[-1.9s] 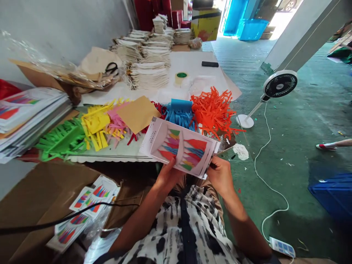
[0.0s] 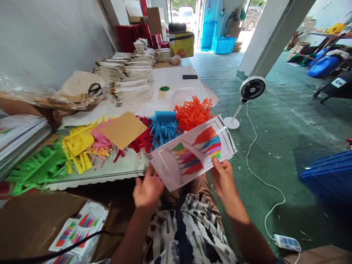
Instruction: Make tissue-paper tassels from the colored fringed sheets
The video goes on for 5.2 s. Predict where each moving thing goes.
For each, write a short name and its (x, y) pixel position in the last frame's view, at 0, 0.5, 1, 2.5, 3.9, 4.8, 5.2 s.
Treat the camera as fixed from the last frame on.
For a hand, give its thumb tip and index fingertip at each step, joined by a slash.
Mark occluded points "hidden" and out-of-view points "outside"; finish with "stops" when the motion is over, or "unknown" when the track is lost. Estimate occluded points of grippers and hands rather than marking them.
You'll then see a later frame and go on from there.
printed tassel garland packet: (193, 153) (174, 165) (174, 171) (180, 203) (186, 212) (184, 203) (183, 202)
left hand: (139, 174)/(152, 159) (169, 165)/(168, 164) (166, 162)/(157, 151) (175, 176)/(179, 169) (183, 180)/(186, 175) (169, 173)/(171, 170) (171, 175)/(163, 174)
right hand: (209, 158)/(207, 156) (185, 165)/(185, 155) (187, 165)/(193, 147) (201, 175)/(199, 174) (208, 185)/(205, 179) (198, 183)/(207, 169) (201, 185)/(201, 173)

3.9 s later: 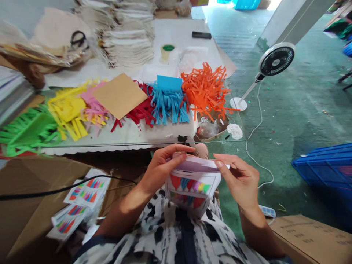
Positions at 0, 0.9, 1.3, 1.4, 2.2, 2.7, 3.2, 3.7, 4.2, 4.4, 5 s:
printed tassel garland packet: (191, 187) (188, 178) (187, 177) (187, 177) (190, 179) (191, 181) (188, 179) (191, 177) (191, 178) stops
left hand: (190, 155)/(193, 150) (172, 147)/(174, 145) (174, 150)/(165, 148) (175, 151)/(168, 150) (180, 152)/(177, 145) (184, 162)/(183, 156) (179, 153)/(183, 144) (180, 151)/(188, 149) (180, 154)/(190, 156) (185, 159)/(190, 156) (186, 156)/(190, 153)
right hand: (216, 163)/(214, 157) (204, 160)/(216, 146) (206, 162)/(208, 151) (207, 162)/(208, 153) (211, 155)/(208, 152) (212, 158)/(210, 159) (209, 155)/(206, 154) (212, 156)/(212, 143) (207, 163)/(206, 155) (205, 162)/(210, 161) (204, 162)/(204, 154)

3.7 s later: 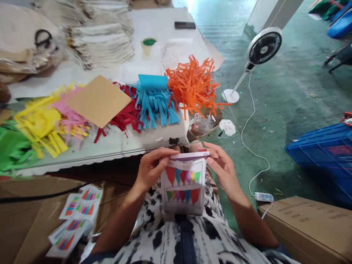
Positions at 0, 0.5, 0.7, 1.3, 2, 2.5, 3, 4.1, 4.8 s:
printed tassel garland packet: (184, 184) (185, 186) (185, 187) (185, 187) (187, 187) (189, 189) (187, 194) (178, 214) (169, 210)
left hand: (170, 157)/(178, 153) (171, 161)/(182, 162) (177, 165)/(182, 162) (178, 161)/(182, 158) (187, 162)/(197, 155) (192, 164)/(204, 159) (189, 173)/(199, 167) (196, 229)/(197, 186) (179, 205)/(193, 177)
right hand: (205, 159)/(204, 145) (200, 166)/(199, 158) (198, 166)/(203, 164) (197, 166)/(197, 157) (209, 156)/(202, 154) (209, 160)/(201, 155) (207, 164)/(201, 160) (193, 207)/(184, 208) (179, 197)/(180, 197)

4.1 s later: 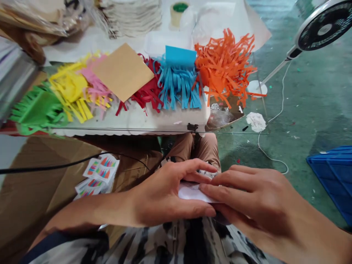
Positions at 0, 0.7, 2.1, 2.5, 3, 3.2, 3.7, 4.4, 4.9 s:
printed tassel garland packet: (198, 199) (188, 193) (193, 177) (195, 175) (196, 179) (196, 181) (196, 183) (201, 187) (199, 189)
left hand: (220, 220)/(220, 177) (204, 192)/(217, 166) (199, 147)/(189, 146) (193, 144)/(192, 148) (191, 147)/(198, 142) (190, 150)/(197, 145) (188, 165)/(192, 147) (195, 165)/(190, 132) (186, 155)/(199, 146)
right hand: (217, 197)/(204, 195) (201, 183)/(200, 183) (203, 142)/(201, 140) (211, 143)/(205, 144) (206, 147)/(207, 153) (200, 152)/(203, 156) (210, 158)/(191, 155) (203, 163)/(186, 158) (206, 168)/(187, 162)

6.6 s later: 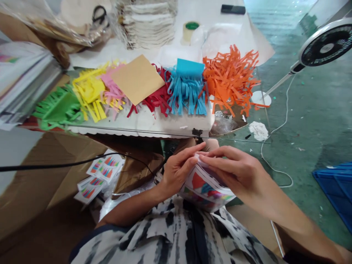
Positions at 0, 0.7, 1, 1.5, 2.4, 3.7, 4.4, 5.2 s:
printed tassel garland packet: (207, 188) (205, 161) (208, 172) (206, 173) (205, 176) (204, 174) (206, 175) (209, 179)
left hand: (198, 159)/(205, 146) (185, 141)/(190, 140) (193, 159)/(194, 154) (199, 171)/(197, 169) (229, 162)/(243, 159) (224, 154)/(245, 148) (221, 161)/(246, 153) (216, 156)/(224, 146)
right hand: (211, 167)/(195, 160) (218, 161)/(239, 134) (220, 172)/(229, 153) (221, 174)/(239, 160) (218, 173)/(237, 155) (220, 164)/(228, 150) (220, 163)/(230, 145) (238, 156)/(237, 152)

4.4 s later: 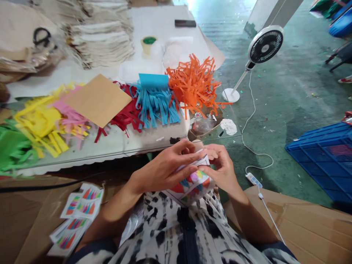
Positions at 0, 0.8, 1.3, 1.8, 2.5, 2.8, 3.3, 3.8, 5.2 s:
printed tassel garland packet: (190, 183) (193, 186) (176, 142) (183, 132) (162, 138) stops
gold foil sheet: (100, 100) (100, 100) (100, 100) (106, 103) (114, 91) (139, 93) (155, 96) (168, 128) (183, 153)
pink fringed tissue pile: (71, 114) (71, 114) (71, 114) (71, 114) (71, 114) (117, 122) (113, 112) (104, 117) (104, 117)
left hand: (195, 168)/(213, 155) (188, 165)/(194, 153) (165, 96)/(165, 95) (78, 98)/(74, 99) (74, 50)/(71, 56) (75, 77)/(73, 58) (88, 106)/(88, 95) (126, 99)/(131, 72) (179, 113)/(194, 119)
right hand: (198, 168)/(204, 148) (212, 157)/(211, 153) (177, 95)/(181, 96) (184, 95)/(188, 96) (142, 94)/(150, 75) (156, 94)/(162, 86) (173, 101)/(178, 92) (186, 131)/(189, 124) (204, 132)/(201, 124)

